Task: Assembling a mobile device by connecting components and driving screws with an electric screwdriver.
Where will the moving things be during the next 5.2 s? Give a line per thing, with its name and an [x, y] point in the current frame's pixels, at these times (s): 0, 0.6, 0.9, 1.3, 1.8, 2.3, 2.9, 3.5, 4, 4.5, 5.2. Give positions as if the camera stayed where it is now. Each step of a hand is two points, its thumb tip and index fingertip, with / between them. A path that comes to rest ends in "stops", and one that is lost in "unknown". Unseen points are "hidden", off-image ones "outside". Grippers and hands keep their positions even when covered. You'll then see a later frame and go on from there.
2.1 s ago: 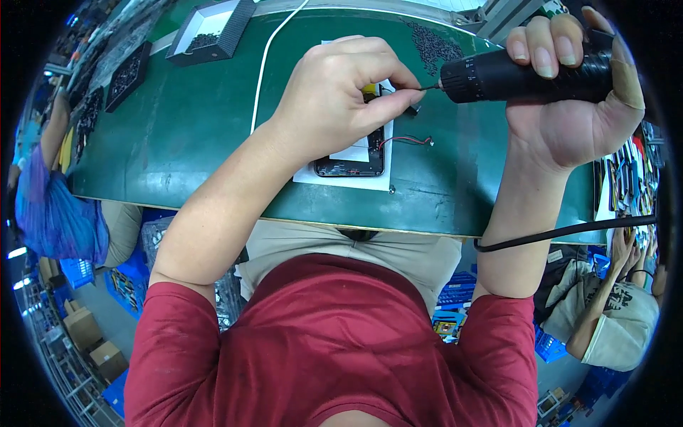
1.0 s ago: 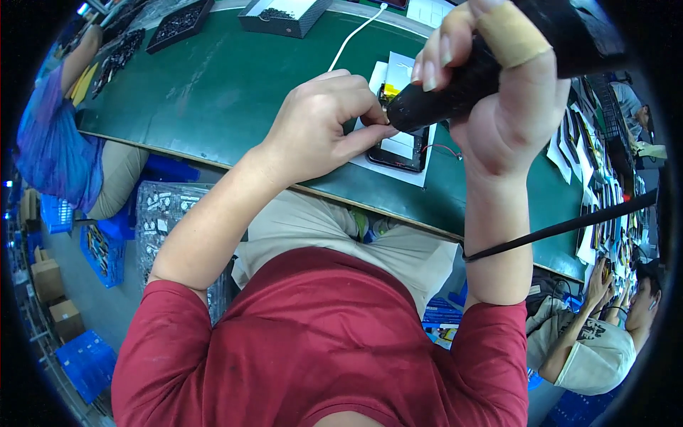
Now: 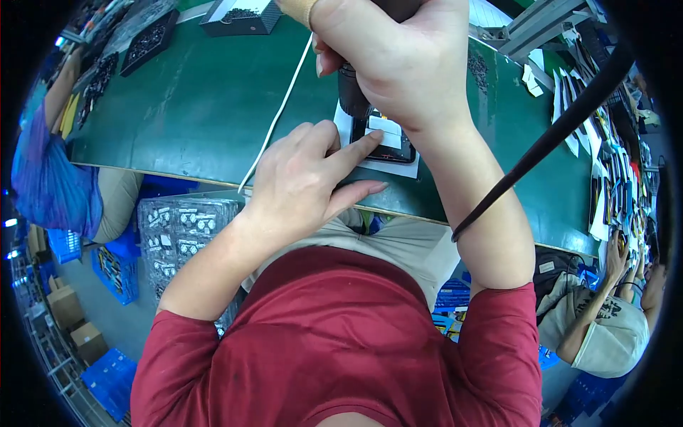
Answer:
black electric screwdriver: [368, 48] [319, 74] [312, 80] [299, 95] outside [573, 64] [573, 77] [557, 80] [557, 86] [559, 85] [521, 127]
open black mobile device with battery and circuit board: [386, 128] [385, 126] [387, 125] [387, 124] [382, 152] [384, 134] stops
left hand: [374, 188]/[374, 136] [376, 189]/[377, 138] [376, 188]/[379, 137] [376, 187]/[379, 138] [370, 183]/[377, 140] [375, 143]/[376, 133] [450, 85]/[452, 71] [456, 90]/[452, 84] [462, 92]/[456, 82] [460, 94]/[452, 80] [401, 150]/[411, 114]
right hand: outside outside outside outside [272, 15]/outside [559, 18]/[555, 24] [600, 49]/[574, 30] [621, 75]/[592, 40] [632, 103]/[604, 56] unknown

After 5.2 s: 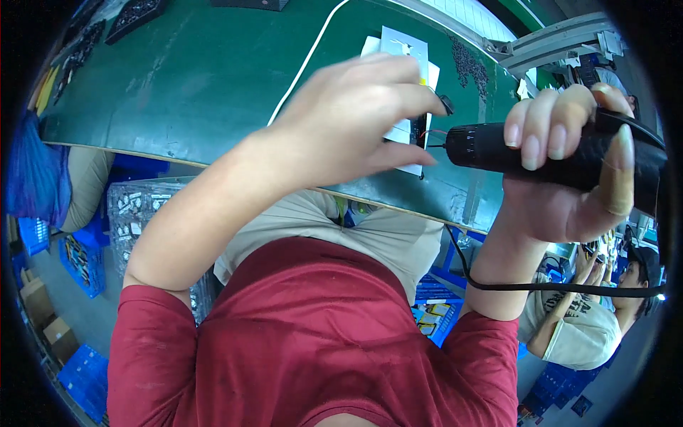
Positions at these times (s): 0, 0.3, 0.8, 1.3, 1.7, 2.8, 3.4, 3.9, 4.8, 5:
black electric screwdriver: [550, 153] [530, 143] [523, 138] [518, 153] [517, 154] [527, 152] [534, 175] stops
open black mobile device with battery and circuit board: [414, 107] [398, 107] [397, 108] [389, 104] [388, 102] [467, 150] [467, 150] [406, 113] stops
left hand: [408, 148]/[424, 114] [371, 158]/[392, 116] [371, 160]/[390, 118] [376, 162]/[391, 120] [375, 163]/[380, 126] [446, 123]/[454, 115] [439, 79]/[423, 75] [401, 88]/[406, 29] [398, 101]/[412, 60] [397, 100]/[413, 58]
right hand: [627, 160]/[595, 71] [572, 123]/[538, 57] [569, 121]/[531, 54] [574, 147]/[545, 84] [570, 154]/[543, 110] [508, 134]/[528, 142] [426, 90]/[422, 85] [438, 87]/[433, 90] [410, 138]/[413, 130] [411, 136]/[413, 129]

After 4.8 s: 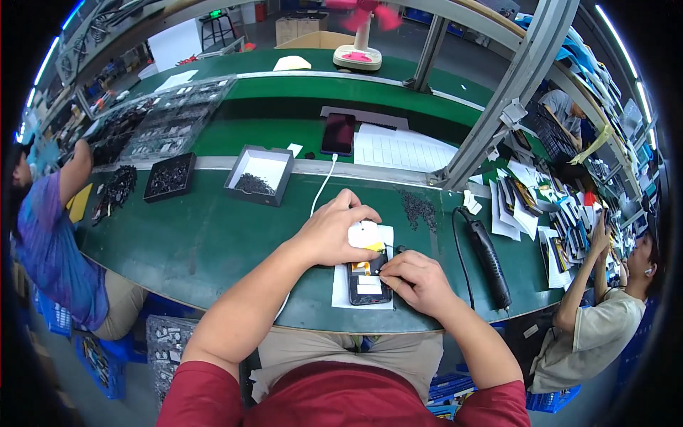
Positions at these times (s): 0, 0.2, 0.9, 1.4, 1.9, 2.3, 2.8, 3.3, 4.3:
left hand: [370, 256]/[374, 220] [370, 255]/[374, 219] [373, 261]/[384, 227] [373, 265]/[383, 232] [374, 257]/[381, 220] [377, 261]/[383, 221] [379, 261]/[386, 219] [375, 260]/[381, 218] [371, 231]/[380, 213]
right hand: [384, 281]/[384, 274] [384, 279]/[384, 274] [387, 283]/[388, 276] [385, 286]/[386, 280] [399, 245]/[399, 249] [396, 249]/[398, 249] [394, 247]/[400, 249] [390, 245]/[397, 246] [387, 241]/[393, 242]

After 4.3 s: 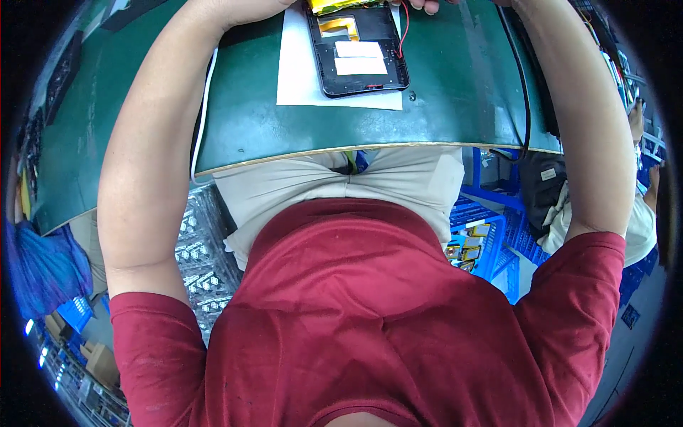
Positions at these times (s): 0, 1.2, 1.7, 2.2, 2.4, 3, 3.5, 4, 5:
open black mobile device with battery and circuit board: [357, 45] [369, 49] [344, 35] [342, 29] [343, 25] [343, 29] [353, 33] [342, 7] [359, 46]
white paper sheet: [336, 56] [336, 56] [336, 56] [336, 56] [336, 56] [336, 56] [336, 56] [336, 56] [322, 39]
left hand: outside [349, 69]/[384, 49] [374, 129]/[384, 108] [376, 124]/[392, 104] [366, 123]/[390, 97] [376, 121]/[388, 101] [402, 130]/[392, 111] [374, 102]/[397, 74] outside
right hand: outside/[391, 0] [362, 16]/[371, 15] [383, 15]/[398, 20] [424, 22]/[428, 18] [414, 35]/[403, 5] [421, 44]/[387, 11] [432, 37]/[395, 8] [446, 37]/[439, 17] [351, 99]/[371, 50]

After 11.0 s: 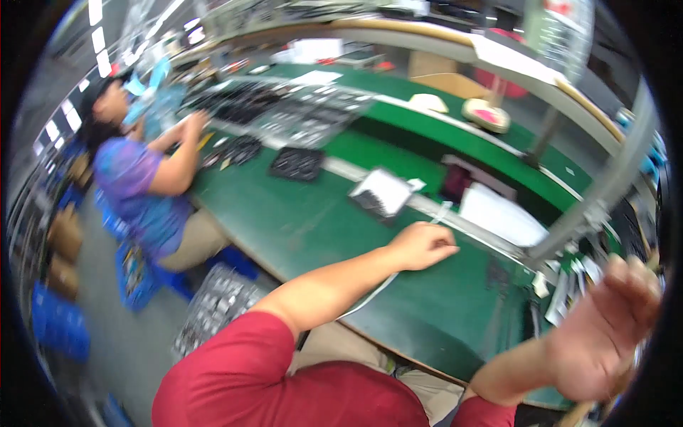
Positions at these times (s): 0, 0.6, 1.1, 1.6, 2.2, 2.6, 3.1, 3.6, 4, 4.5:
left hand: [454, 251]/[447, 247] [443, 249]/[439, 247] [437, 246]/[434, 243] [427, 251]/[423, 250] [440, 252]/[437, 249] [442, 219]/[445, 187] [490, 236]/[509, 181] [437, 307]/[480, 251] [443, 303]/[472, 264] [454, 298]/[481, 259]

